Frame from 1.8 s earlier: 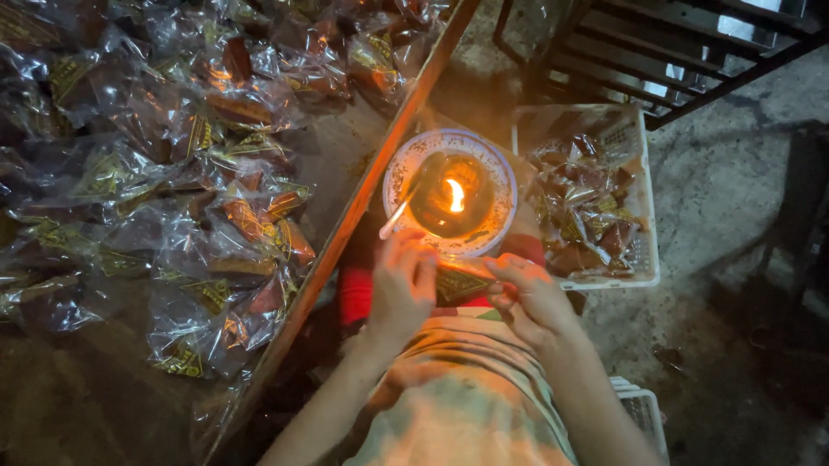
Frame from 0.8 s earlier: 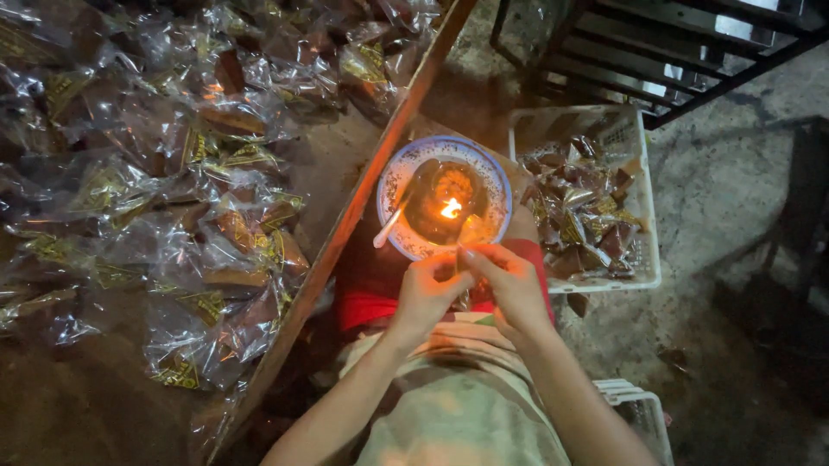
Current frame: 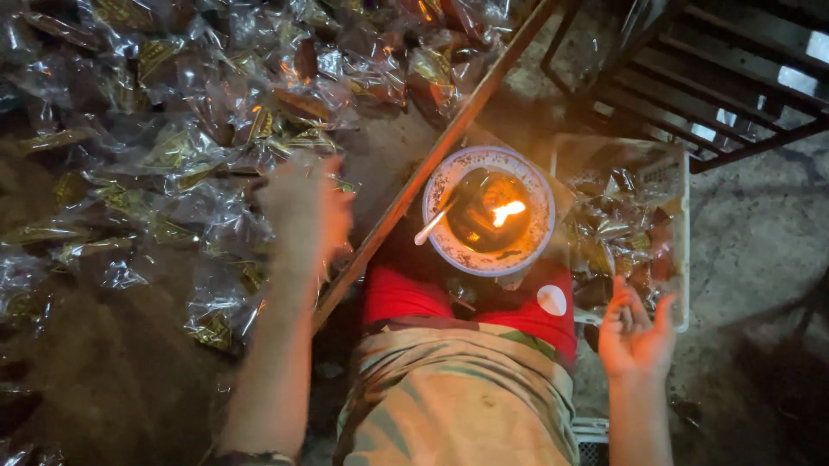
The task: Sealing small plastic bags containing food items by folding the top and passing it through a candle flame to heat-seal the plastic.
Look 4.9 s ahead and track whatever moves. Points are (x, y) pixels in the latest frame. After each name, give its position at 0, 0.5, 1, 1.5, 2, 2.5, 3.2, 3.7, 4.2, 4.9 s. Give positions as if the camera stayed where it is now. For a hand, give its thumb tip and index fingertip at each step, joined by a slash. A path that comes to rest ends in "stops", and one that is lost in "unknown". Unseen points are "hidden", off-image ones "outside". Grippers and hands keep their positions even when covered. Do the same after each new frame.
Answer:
small plastic bag of brown food: (298, 211) (299, 220) (320, 219) (500, 278) (514, 281) (525, 314) (522, 275) (517, 283) (508, 299) (497, 267)
left hand: (345, 197)/(330, 149) (282, 229)/(284, 200) (270, 209)/(315, 190) (510, 287)/(502, 271) (504, 277)/(499, 267) (522, 344)/(525, 322) (504, 276)/(503, 270) (496, 276)/(490, 269) (524, 317)/(522, 279) (518, 267)/(504, 289)
right hand: (673, 294)/(628, 289) (609, 280)/(591, 282) (548, 282)/(546, 267) (501, 289)/(519, 256) (513, 301)/(537, 244) (539, 278)/(541, 282) (561, 294)/(609, 234) (573, 278)/(561, 282) (518, 289)/(539, 307) (547, 276)/(548, 273)

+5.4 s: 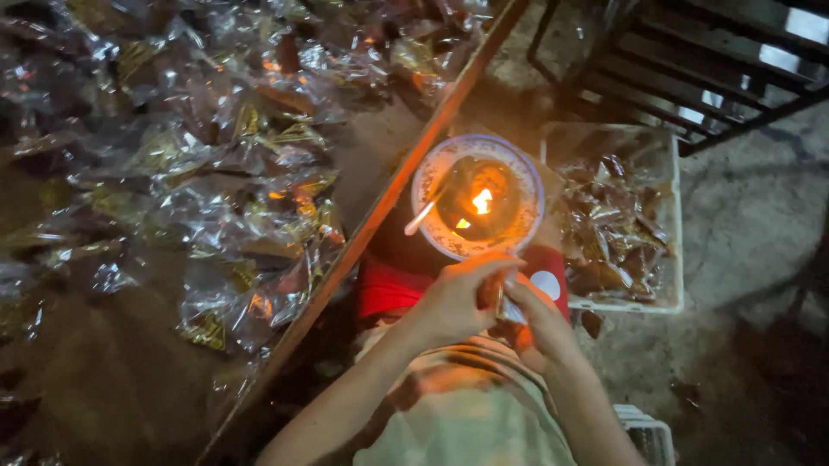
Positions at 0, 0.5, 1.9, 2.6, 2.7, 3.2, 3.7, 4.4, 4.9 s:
small plastic bag of brown food: (306, 194) (300, 190) (457, 278) (473, 263) (472, 265) (484, 301) (503, 286) (478, 265) (487, 286)
left hand: (500, 313)/(521, 265) (298, 198)/(297, 189) (443, 251)/(444, 247) (454, 262)/(453, 294) (454, 259)/(471, 277) (471, 304)/(473, 297) (483, 294)/(483, 291) (465, 256)/(454, 253) (495, 288)/(493, 259)
right hand: (503, 281)/(501, 287) (610, 272)/(559, 264) (443, 313)/(455, 262) (482, 284)/(489, 248) (483, 285)/(487, 250) (499, 284)/(506, 290) (564, 230)/(567, 233) (503, 272)/(517, 247) (498, 277)/(522, 286)

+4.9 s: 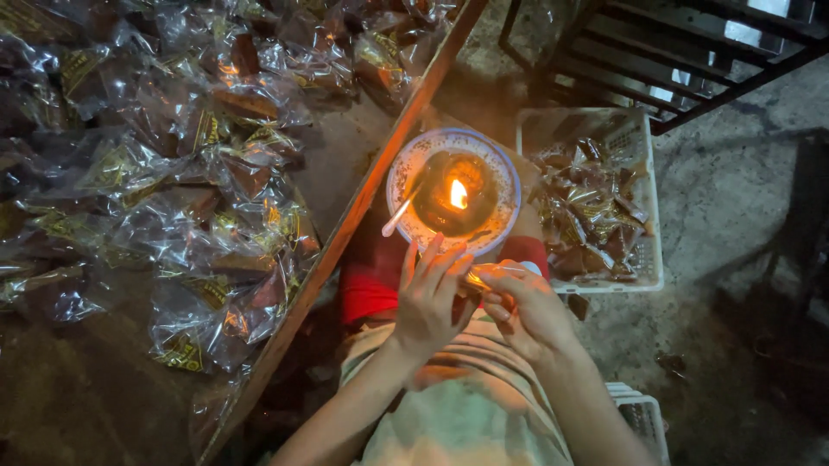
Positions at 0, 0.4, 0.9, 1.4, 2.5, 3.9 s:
small plastic bag of brown food: (466, 285) (458, 242) (468, 259) (494, 295) hidden hidden
small plastic bag of brown food: (302, 233) (302, 233) (302, 233) (302, 233) (284, 249) (384, 260)
left hand: (474, 285)/(471, 257) (471, 236)/(471, 266) (481, 263)/(481, 268) (465, 314)/(494, 252) (303, 235)/(283, 218) (384, 263)/(358, 204)
right hand: (477, 274)/(502, 281) (564, 235)/(574, 250) (470, 242)/(473, 243) (496, 280)/(492, 289) (474, 271)/(468, 263) (412, 282)/(413, 247)

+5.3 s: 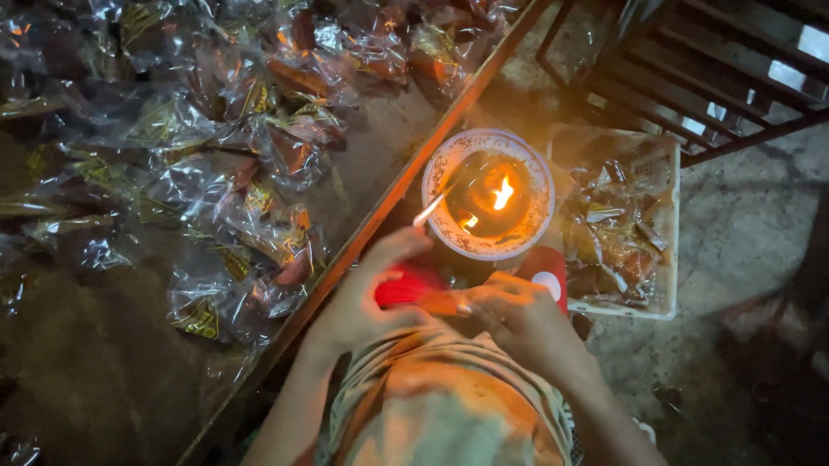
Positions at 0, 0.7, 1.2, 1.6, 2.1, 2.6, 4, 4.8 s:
small plastic bag of brown food: (453, 306) (511, 275) (499, 266) (489, 271) (498, 245) (506, 256) hidden hidden
small plastic bag of brown food: (298, 79) (298, 79) (298, 79) (298, 79) (298, 79) (298, 79) (405, 230) (498, 293)
left hand: (434, 327)/(419, 237) (484, 273)/(480, 269) (478, 268)/(464, 262) (469, 247)/(460, 246) (504, 239)/(495, 265) (523, 272)/(508, 277) (419, 222)/(422, 228) (478, 275)/(476, 286)
right hand: (468, 303)/(471, 311) (528, 296)/(554, 256) (522, 269)/(524, 256) (518, 266)/(535, 291) (584, 255)/(604, 278) (513, 253)/(515, 252) (448, 314)/(497, 216) (520, 276)/(527, 270)

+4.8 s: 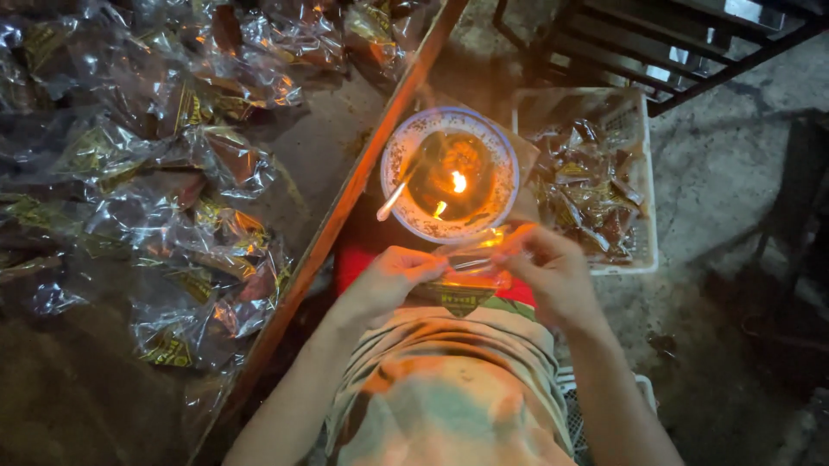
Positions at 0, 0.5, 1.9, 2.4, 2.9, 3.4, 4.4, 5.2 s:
small plastic bag of brown food: (466, 278) (468, 273) (454, 227) (464, 272) hidden hidden hidden hidden
small plastic bag of brown food: (236, 159) (236, 159) (236, 159) (236, 159) (231, 160) (274, 207) (470, 265) (450, 268)
left hand: (445, 263)/(445, 274) (452, 271)/(453, 271) (468, 225)/(466, 236) (467, 294)/(474, 244) (250, 168)/(189, 133) (297, 187)/(296, 170) (473, 263)/(466, 261) (453, 279)/(460, 256)
right hand: (488, 257)/(494, 251) (477, 285)/(474, 244) (499, 230)/(500, 222) (478, 270)/(486, 265) (613, 246)/(568, 245) (474, 284)/(501, 228) (479, 286)/(490, 225) (486, 277)/(478, 286)

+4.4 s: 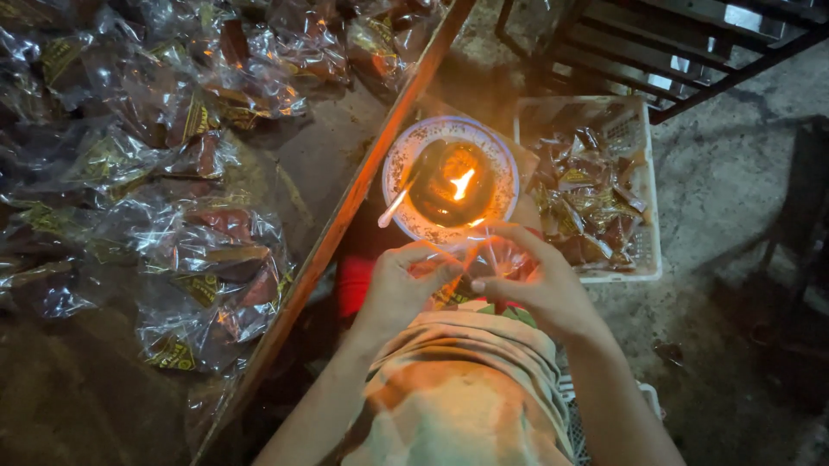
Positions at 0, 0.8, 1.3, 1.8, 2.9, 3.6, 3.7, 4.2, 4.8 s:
small plastic bag of brown food: (469, 269) (448, 273) (480, 297) (463, 262) (454, 264) (457, 263) (454, 264) (453, 233) (461, 243)
left hand: (472, 267)/(465, 265) (452, 283)/(459, 261) (476, 310)/(475, 302) (429, 267)/(445, 249) (439, 257)/(428, 261) (437, 240)/(426, 249) (434, 237)/(415, 243) (458, 235)/(454, 251) (470, 243)/(465, 251)
right hand: (478, 290)/(489, 230) (485, 281)/(477, 290) (475, 261)/(481, 251) (517, 284)/(539, 209) (485, 264)/(496, 254) (493, 250)/(502, 266) (490, 253)/(504, 274) (582, 235)/(603, 259) (488, 243)/(496, 231)

